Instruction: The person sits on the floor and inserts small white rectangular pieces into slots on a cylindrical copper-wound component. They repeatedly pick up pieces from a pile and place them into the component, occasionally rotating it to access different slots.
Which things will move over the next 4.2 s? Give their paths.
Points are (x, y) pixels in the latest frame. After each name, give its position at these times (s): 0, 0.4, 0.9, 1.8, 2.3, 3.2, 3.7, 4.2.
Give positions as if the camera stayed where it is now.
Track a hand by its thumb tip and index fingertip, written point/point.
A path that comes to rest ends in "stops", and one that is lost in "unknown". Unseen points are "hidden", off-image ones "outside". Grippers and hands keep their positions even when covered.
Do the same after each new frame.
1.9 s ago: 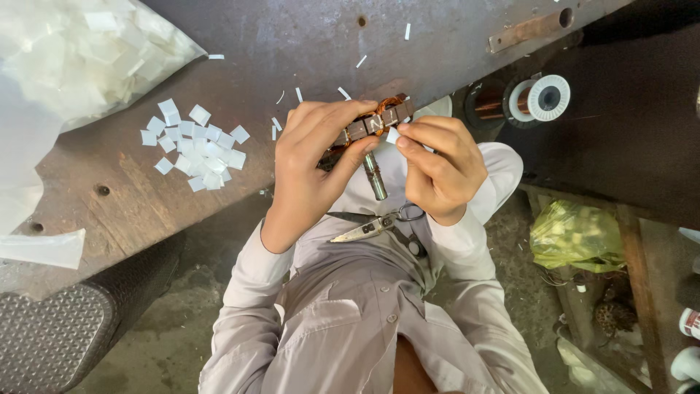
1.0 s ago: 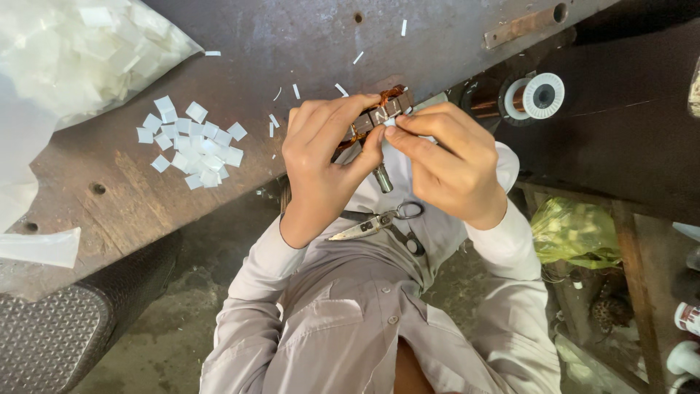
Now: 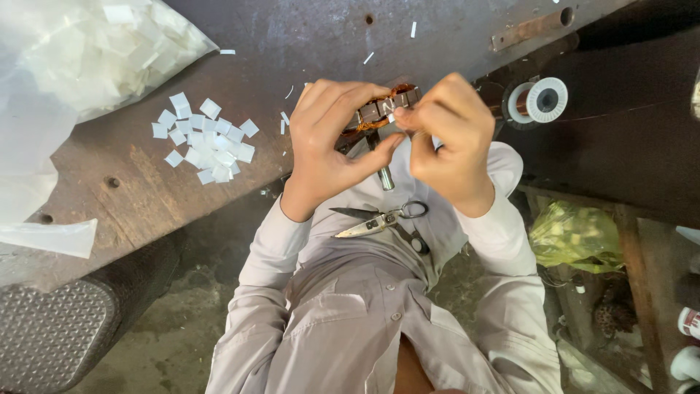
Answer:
copper-wound stator with metal shaft: (376, 112) (371, 147) (370, 149) (372, 90) (375, 99) stops
small white insulation piece: (390, 116) (381, 174) (382, 180) hidden hidden hidden hidden hidden
left hand: (394, 139)/(377, 96) (392, 180)/(371, 145) (397, 185)/(375, 158) (402, 85)/(367, 55) (400, 116)/(376, 66) (367, 107)/(369, 72) (386, 121)/(384, 85) (379, 116)/(376, 81)
right hand: (413, 115)/(405, 116) (375, 198)/(382, 127) (387, 206)/(391, 144) (242, 144)/(223, 137) (226, 148)/(202, 132) (433, 123)/(427, 101) (437, 114)/(436, 103) (429, 115)/(426, 104)

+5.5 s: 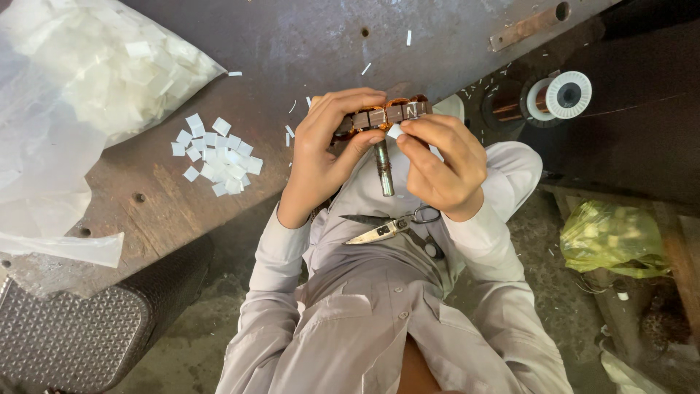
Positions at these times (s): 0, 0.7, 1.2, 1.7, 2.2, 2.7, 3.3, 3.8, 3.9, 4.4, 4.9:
copper-wound stator with metal shaft: (378, 118) (378, 117) (379, 114) (385, 107) (380, 107) (377, 108) (379, 104) (380, 103) (378, 105) (378, 155) (368, 159)
small white insulation piece: (395, 131) (397, 127) (396, 121) (404, 110) (396, 112) hidden hidden (397, 101) (390, 103) (382, 170) (379, 184)
left hand: (385, 136)/(375, 99) (387, 134)/(375, 100) (390, 131)/(383, 98) (388, 123)/(391, 88) (392, 118)/(388, 89) (387, 120)/(387, 88) (385, 119)/(385, 81) (384, 119)/(385, 83) (393, 128)/(380, 90) (390, 175)/(368, 153) (397, 191)/(371, 167)
right hand: (410, 131)/(406, 135) (404, 124)/(412, 132) (408, 136)/(406, 134) (406, 135)/(402, 130) (423, 132)/(405, 124) (429, 120)/(419, 120) (414, 113)/(402, 107) (404, 109)/(397, 114) (401, 108)/(394, 103) (387, 182)/(394, 138) (399, 193)/(393, 155)

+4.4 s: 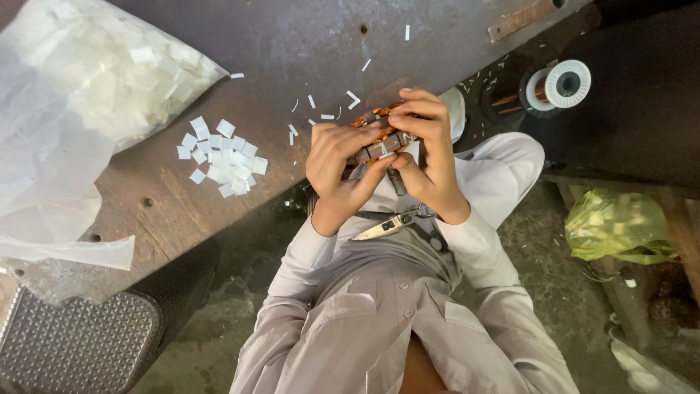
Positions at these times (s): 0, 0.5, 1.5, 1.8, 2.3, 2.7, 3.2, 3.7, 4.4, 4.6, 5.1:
copper-wound stator with metal shaft: (381, 136) (371, 140) (361, 138) (375, 120) (388, 102) (390, 105) (385, 103) (388, 98) (388, 96) (384, 101) (389, 118)
small white insulation piece: hidden hidden hidden hidden (410, 111) (404, 117) (400, 115) (401, 105) (405, 100) (397, 101) (401, 136)
left hand: (393, 156)/(371, 134) (401, 172)/(375, 148) (397, 150)/(370, 122) (404, 135)/(365, 99) (401, 129)/(385, 81) (388, 127)/(389, 82) (393, 123)/(383, 89) (397, 117)/(384, 84) (400, 116)/(391, 76) (409, 123)/(385, 79) (412, 147)/(391, 122)
right hand: (391, 161)/(395, 119) (404, 170)/(395, 135) (201, 108)/(179, 111) (193, 71)/(183, 73) (416, 106)/(422, 103) (419, 118)/(413, 117) (415, 115)/(411, 118) (413, 119)/(405, 108) (409, 116)/(406, 121) (406, 101)/(408, 76) (404, 157)/(408, 111)

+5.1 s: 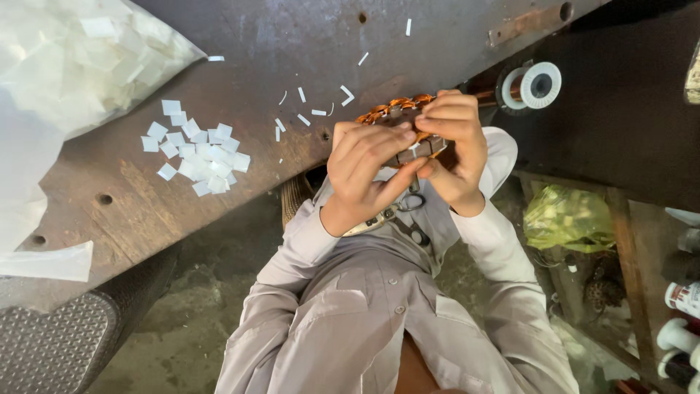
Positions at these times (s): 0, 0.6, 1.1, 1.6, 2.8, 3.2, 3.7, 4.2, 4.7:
small white insulation piece: (413, 150) (410, 148) (410, 159) (415, 160) hidden hidden (411, 167) (410, 169) (412, 162)
left hand: (423, 161)/(406, 136) (415, 162)/(407, 134) (411, 169)/(398, 141) (412, 174)/(410, 148) (388, 178)/(395, 159) (384, 162)/(385, 153) (399, 167)/(393, 153) (394, 169)/(386, 153) (401, 159)/(406, 145)
right hand: (416, 174)/(422, 121) (387, 177)/(414, 115) (389, 194)/(417, 126) (386, 190)/(420, 127) (389, 186)/(417, 136) (387, 184)/(417, 137) (386, 192)/(416, 137) stops

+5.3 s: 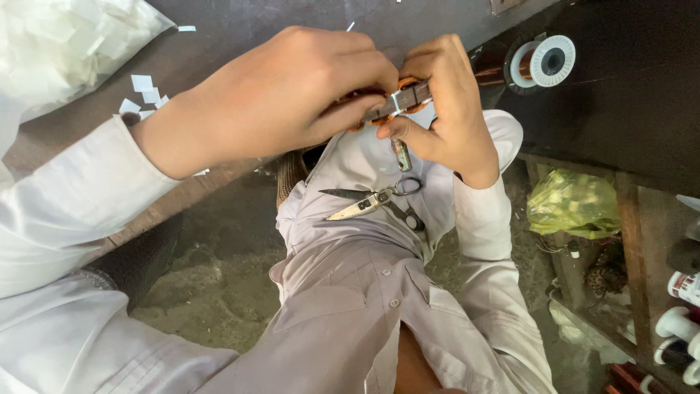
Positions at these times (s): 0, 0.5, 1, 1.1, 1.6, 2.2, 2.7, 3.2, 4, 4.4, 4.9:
copper-wound stator with metal shaft: (392, 103) (372, 97) (368, 101) (366, 97) (332, 88) (359, 22) outside outside outside outside (370, 8)
small white insulation piece: (396, 103) (376, 97) (366, 101) (361, 96) hidden hidden hidden hidden hidden hidden hidden
left hand: (375, 114)/(387, 87) (364, 118)/(371, 82) (364, 115)/(359, 90) (358, 108)/(354, 81) (327, 111)/(326, 106) (340, 45)/(340, 31) (335, 14)/outside (340, 4)/outside (351, 9)/outside (356, 20)/outside (371, 47)/(359, 13)
right hand: (371, 138)/(406, 74) (372, 109)/(383, 68) (350, 111)/(362, 66) (344, 123)/(357, 64) (329, 134)/(334, 69) (360, 37)/(381, 31) (356, 8)/outside outside outside (362, 5)/outside (298, 87)/(275, 70)

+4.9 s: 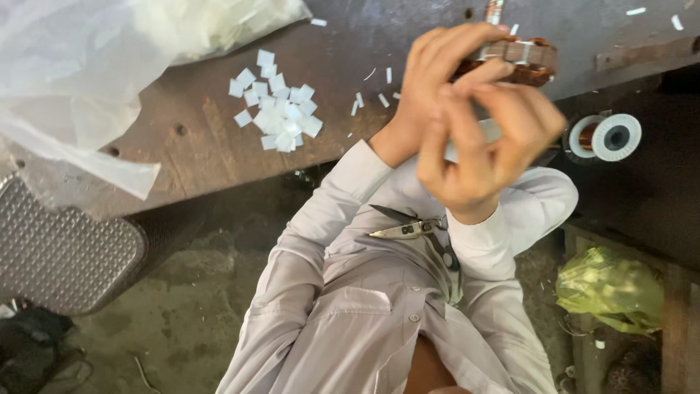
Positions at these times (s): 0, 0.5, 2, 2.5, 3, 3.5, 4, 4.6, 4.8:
copper-wound stator with metal shaft: (509, 57) (502, 57) (498, 69) stops
left hand: (493, 88)/(502, 59) (485, 72)/(502, 57) (496, 83)/(501, 76) (491, 84)/(500, 77) stops
right hand: (441, 106)/(439, 87) (312, 98)/(300, 88) (525, 92)/(542, 96) (524, 93)/(538, 96) (520, 96)/(532, 99) (517, 94)/(530, 98) (521, 99)/(531, 105) (526, 97)/(526, 89) (526, 98)/(527, 91)

